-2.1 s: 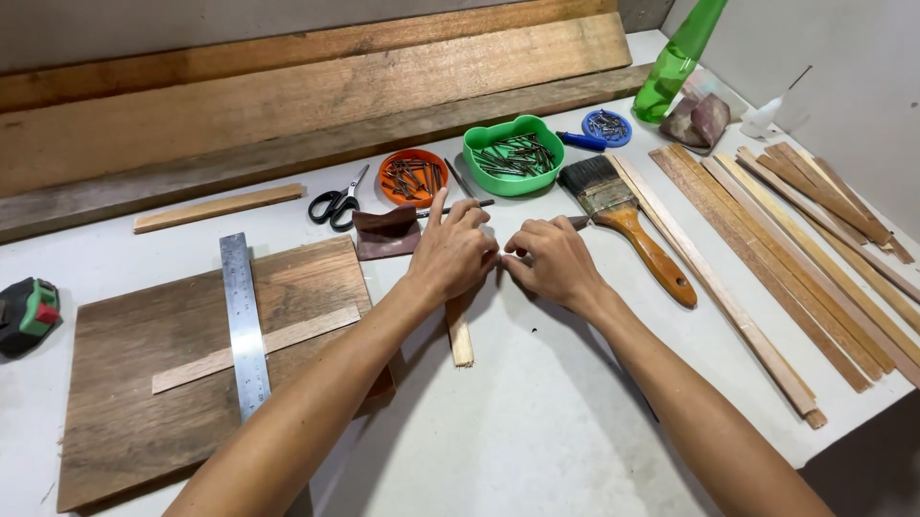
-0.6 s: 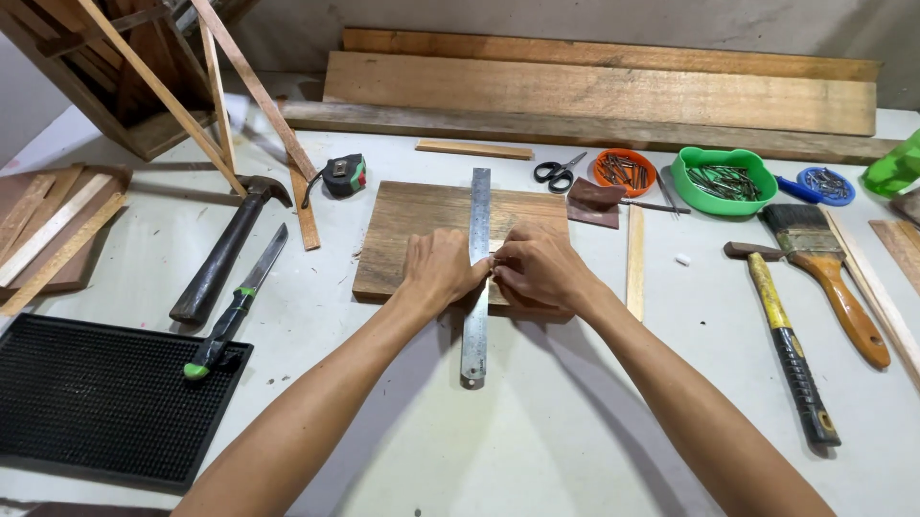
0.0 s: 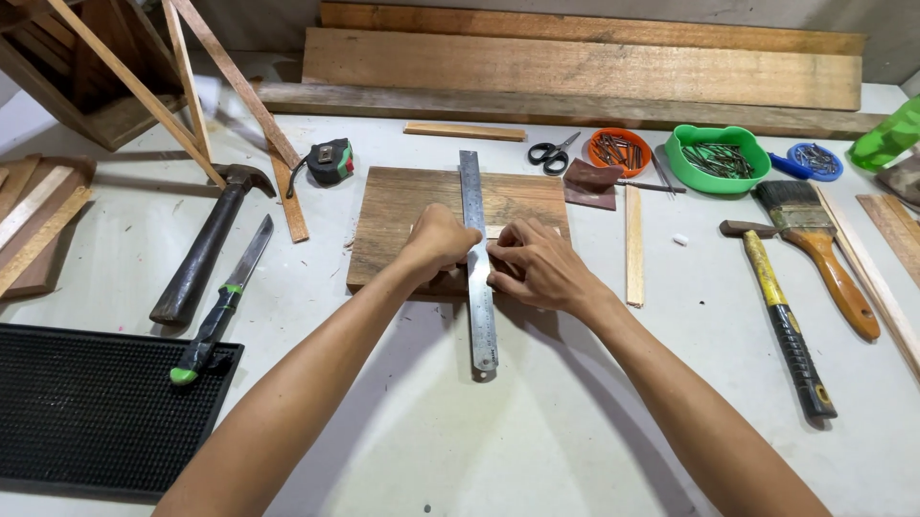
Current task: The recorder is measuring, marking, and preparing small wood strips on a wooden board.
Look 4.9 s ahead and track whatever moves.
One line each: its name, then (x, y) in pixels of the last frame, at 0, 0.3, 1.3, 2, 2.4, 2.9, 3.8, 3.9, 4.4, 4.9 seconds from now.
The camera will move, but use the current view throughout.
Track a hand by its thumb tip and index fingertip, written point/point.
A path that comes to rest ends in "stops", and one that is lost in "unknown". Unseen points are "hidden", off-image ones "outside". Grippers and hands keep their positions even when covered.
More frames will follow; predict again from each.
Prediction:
steel ruler: (477, 263) (472, 263) (307, 304) (311, 308) (316, 284) stops
thin short wood strip: (492, 233) (492, 233) (492, 233) (492, 233) (456, 238) (471, 239) (459, 243) stops
left hand: (476, 239)/(467, 252) (471, 241)/(466, 252) (282, 301)/(278, 301) (296, 300)/(277, 293) (399, 253)/(388, 237) (445, 240)/(440, 234) (437, 261)/(429, 248) (440, 254)/(431, 236) (456, 234)/(455, 202) (455, 229)/(443, 219)
right hand: (494, 277)/(488, 252) (483, 282)/(482, 253) (288, 335)/(290, 300) (318, 325)/(308, 293) (429, 272)/(424, 247) (493, 248)/(498, 239) (486, 263)/(483, 255) (483, 261)/(480, 253) (459, 281)/(455, 232) (456, 295)/(462, 239)

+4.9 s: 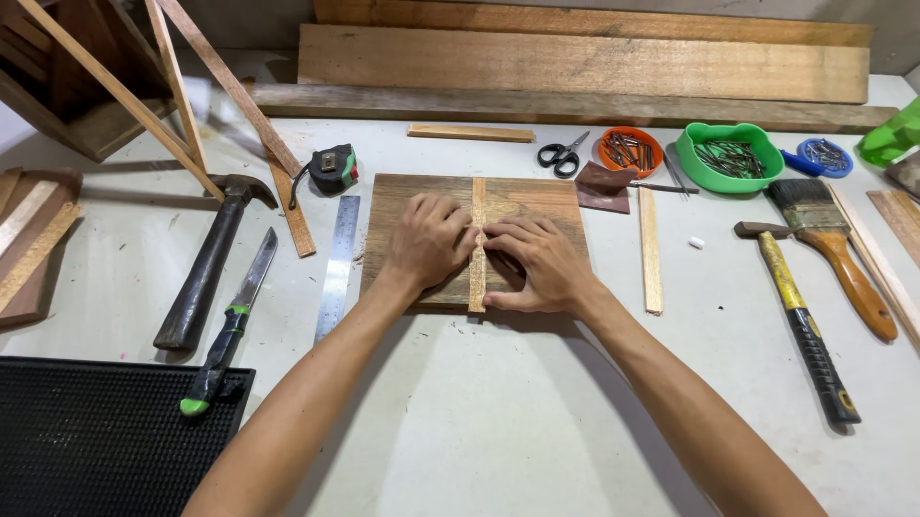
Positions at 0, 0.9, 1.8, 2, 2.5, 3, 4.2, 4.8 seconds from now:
reddish-brown sandpaper piece: (604, 188) (604, 204) (620, 183) (599, 185) (479, 215) (452, 245) (487, 240) (490, 214)
left hand: (477, 231)/(464, 221) (596, 189)/(613, 156) (632, 193)/(628, 169) (597, 178)/(585, 177) (481, 238)/(468, 225) (439, 258)/(436, 243) (491, 226)/(472, 226) (491, 195)/(474, 198)
right hand: (485, 302)/(488, 243) (625, 213)/(630, 161) (653, 179)/(659, 171) (630, 183)/(639, 170) (503, 225)/(506, 217) (469, 290)/(475, 205) (484, 296)/(503, 185) (483, 295)/(509, 187)

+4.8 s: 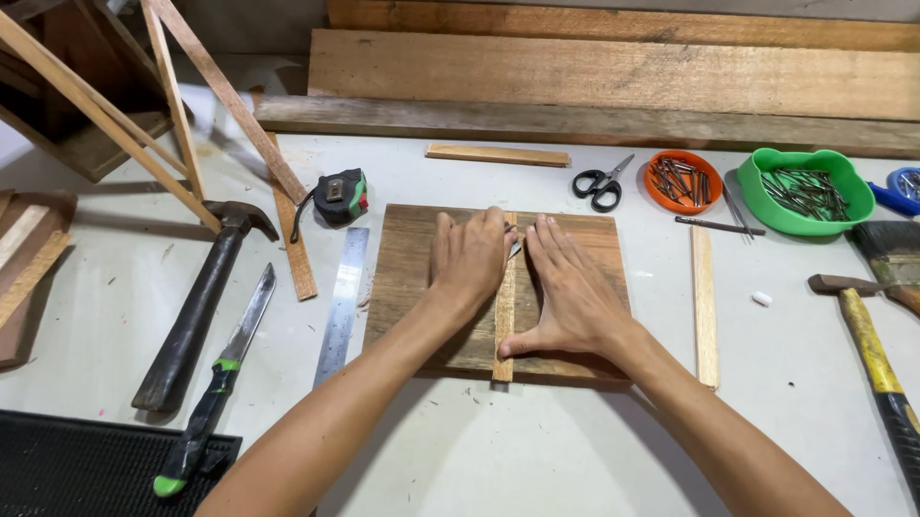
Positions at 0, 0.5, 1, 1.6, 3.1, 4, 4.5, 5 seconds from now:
thin short wood strip: (506, 296) (507, 295) (505, 292) (507, 293) (504, 295) (502, 329) stops
reddish-brown sandpaper piece: (513, 244) (513, 261) (509, 309) (520, 211) (489, 276) (494, 276) (490, 282) (490, 267)
left hand: (515, 235)/(496, 237) (516, 256)/(494, 256) (512, 303)/(491, 303) (522, 207)/(503, 206) (492, 290)/(488, 289) (489, 294)/(486, 295) (487, 300)/(489, 296) (482, 279)/(482, 280)
right hand: (501, 356)/(535, 228) (502, 356)/(535, 231) (508, 366)/(526, 241) (508, 358)/(538, 232) (502, 393)/(507, 261) (508, 369)/(513, 255) (509, 364)/(510, 246) (511, 367)/(521, 242)

